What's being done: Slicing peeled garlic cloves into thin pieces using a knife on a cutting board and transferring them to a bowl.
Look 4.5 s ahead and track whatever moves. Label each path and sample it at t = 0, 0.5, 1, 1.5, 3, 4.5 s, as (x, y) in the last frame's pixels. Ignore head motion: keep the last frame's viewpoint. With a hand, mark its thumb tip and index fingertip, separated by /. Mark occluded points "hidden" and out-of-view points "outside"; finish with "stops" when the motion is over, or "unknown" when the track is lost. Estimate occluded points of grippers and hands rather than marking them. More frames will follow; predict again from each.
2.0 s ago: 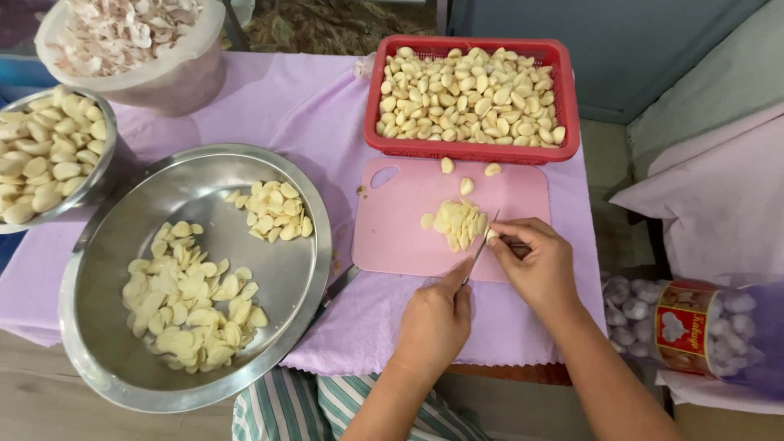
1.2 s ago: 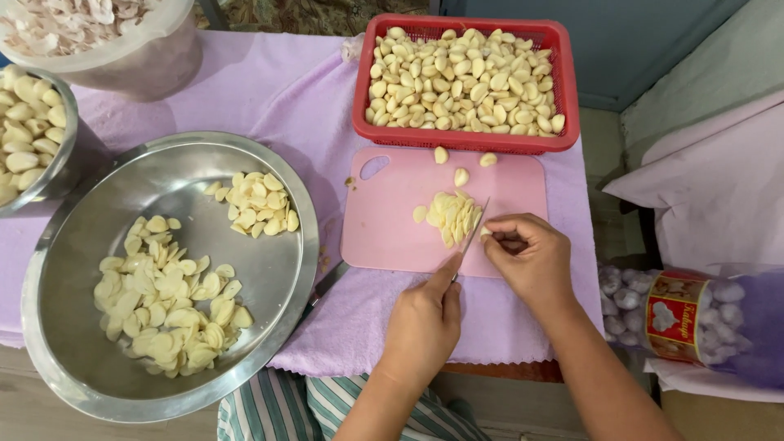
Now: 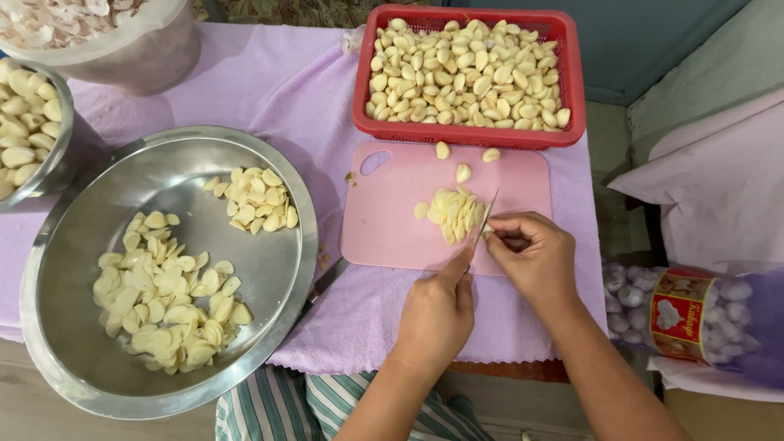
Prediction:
left hand: (463, 280)/(472, 240) (458, 286)/(466, 247) (458, 294)/(464, 255) (459, 286)/(467, 248) (455, 294)/(463, 259) (464, 295)/(468, 253)

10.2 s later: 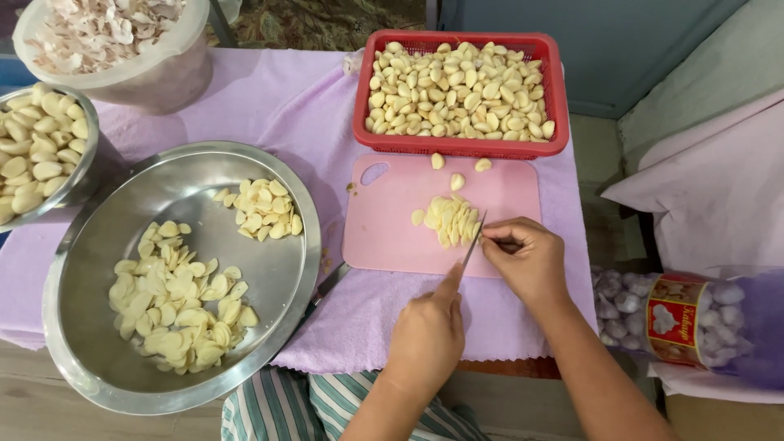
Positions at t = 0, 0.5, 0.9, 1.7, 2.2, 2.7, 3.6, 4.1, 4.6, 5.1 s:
small paring knife: (472, 246) (473, 245) (476, 237) (474, 246) (472, 251) (463, 267) (468, 251) (466, 244) stops
peeled garlic clove: (481, 236) (480, 236) (481, 237) (480, 238) (295, 218) hidden hidden hidden hidden hidden
peeled garlic clove: (437, 160) (437, 160) (437, 160) (437, 160) (437, 160) (441, 166) (449, 178) (486, 229) (480, 238) (479, 236)
left hand: (452, 303)/(456, 264) (455, 305)/(458, 265) (464, 288)/(466, 252) (457, 291)/(462, 256) (454, 289)/(456, 289) (456, 280)/(465, 267) (450, 284)/(460, 260) (448, 286)/(455, 257) (453, 294)/(457, 258) (454, 299)/(458, 265)
right hand: (484, 240)/(482, 232) (483, 242)/(482, 234) (484, 241)/(481, 235) (481, 241)/(480, 234) (298, 225)/(297, 212) (393, 166)/(389, 164) (452, 182)/(445, 166) (486, 239)/(486, 217) (481, 243)/(482, 229) (481, 240)/(483, 229)

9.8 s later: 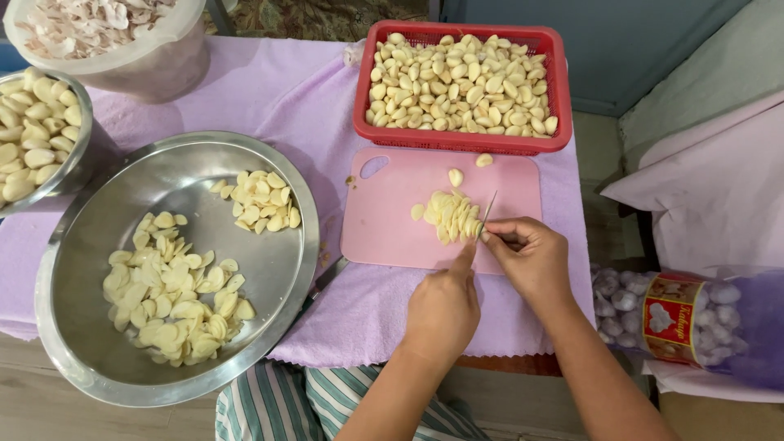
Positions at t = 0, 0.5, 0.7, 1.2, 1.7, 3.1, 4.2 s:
small paring knife: (481, 227) (471, 244) (475, 241) (477, 240) (482, 229) (480, 233) (476, 245)
left hand: (468, 278)/(472, 248) (449, 293)/(459, 258) (456, 297)/(460, 258) (460, 293)/(464, 256) (470, 278)/(473, 248) (466, 286)/(470, 247) (458, 301)/(462, 262)

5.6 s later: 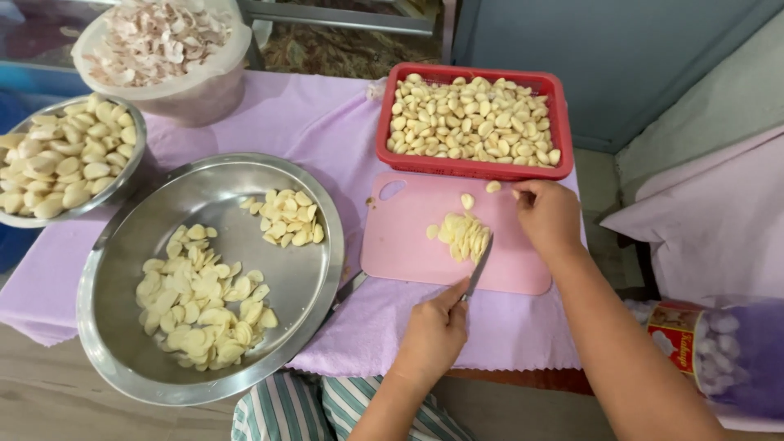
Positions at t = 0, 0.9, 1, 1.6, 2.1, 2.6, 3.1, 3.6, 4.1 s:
small paring knife: (479, 268) (478, 265) (483, 262) (485, 260) (488, 257) (493, 246) (484, 262) (485, 261) (490, 250)
peeled garlic clove: (494, 186) (500, 249) stops
left hand: (459, 305)/(465, 280) (462, 308)/(467, 278) (466, 309)/(471, 276) (468, 311)/(471, 277) (471, 309)/(474, 274) (479, 295)/(483, 267) (467, 313)/(470, 278) (470, 316)/(473, 280) (477, 299)/(479, 273)
right hand: (520, 195)/(515, 186) (499, 254)/(501, 240) stops

